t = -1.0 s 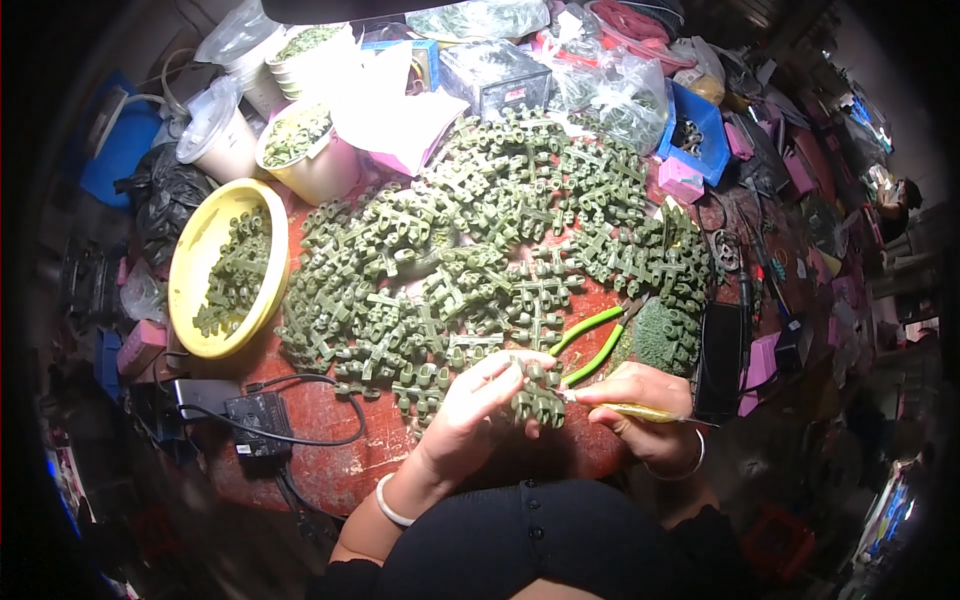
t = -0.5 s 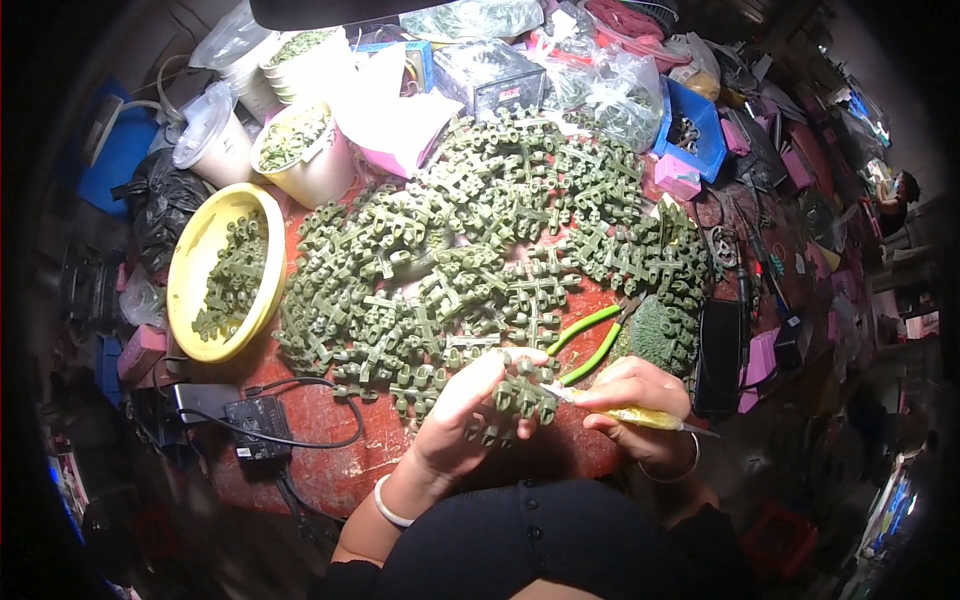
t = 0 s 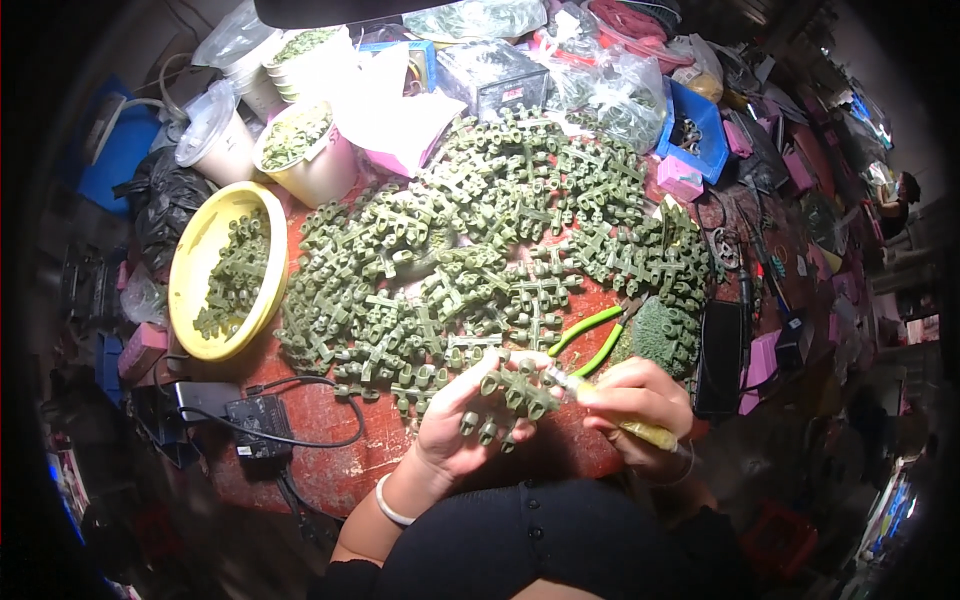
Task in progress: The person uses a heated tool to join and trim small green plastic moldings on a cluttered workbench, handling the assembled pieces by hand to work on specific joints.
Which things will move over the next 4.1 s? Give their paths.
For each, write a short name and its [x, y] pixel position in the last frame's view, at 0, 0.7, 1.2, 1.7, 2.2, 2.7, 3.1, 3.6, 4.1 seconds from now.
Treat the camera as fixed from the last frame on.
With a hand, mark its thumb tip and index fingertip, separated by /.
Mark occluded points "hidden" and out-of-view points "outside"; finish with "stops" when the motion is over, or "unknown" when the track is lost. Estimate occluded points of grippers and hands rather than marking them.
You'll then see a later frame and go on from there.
green plastic molding sprue: [507, 402] [514, 405] [518, 413] [518, 409] [527, 418] [539, 388] [526, 378] stops
yellow-handled trimming knife: [624, 420] [623, 411] [613, 408] [622, 404] [576, 387] [608, 374] [641, 412] [618, 423] [620, 404]
left hand: [481, 353]/[528, 357] [487, 347]/[548, 363] [499, 355]/[557, 370] [494, 351]/[549, 366] [502, 353]/[552, 375] [550, 421]/[553, 352] [532, 408]/[531, 335] [526, 406]/[529, 334] [554, 421]/[545, 343]
right hand: [578, 425]/[584, 395] [573, 423]/[573, 383] [566, 419]/[560, 385] [577, 414]/[568, 388] [548, 386]/[541, 355] [572, 367]/[573, 340] [607, 418]/[592, 384] [583, 420]/[573, 387] [575, 408]/[575, 379]

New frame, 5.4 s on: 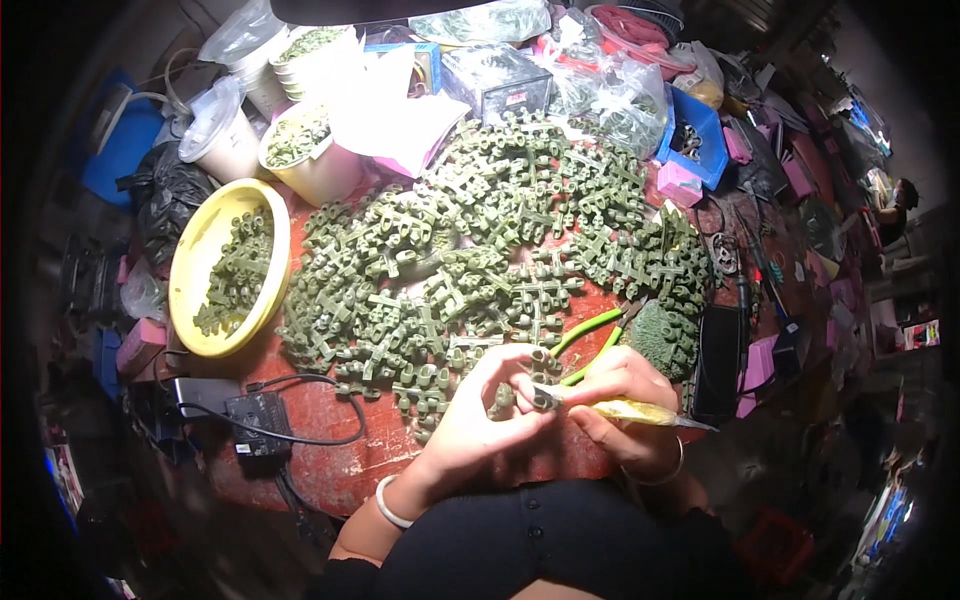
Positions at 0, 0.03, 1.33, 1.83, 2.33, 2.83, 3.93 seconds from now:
yellow-handled trimming knife: [621, 409] [621, 410] hidden hidden [672, 342] [612, 432] [635, 378]
left hand: [549, 419]/[537, 355] [548, 419]/[535, 355] [542, 420]/[538, 361] [531, 422]/[528, 360] [529, 412]/[534, 349] [533, 416]/[539, 346] [550, 436]/[559, 361]
right hand: [573, 414]/[576, 395] [569, 415]/[571, 397] outside outside [627, 328]/[648, 317] [561, 440]/[564, 397] [588, 384]/[593, 363]

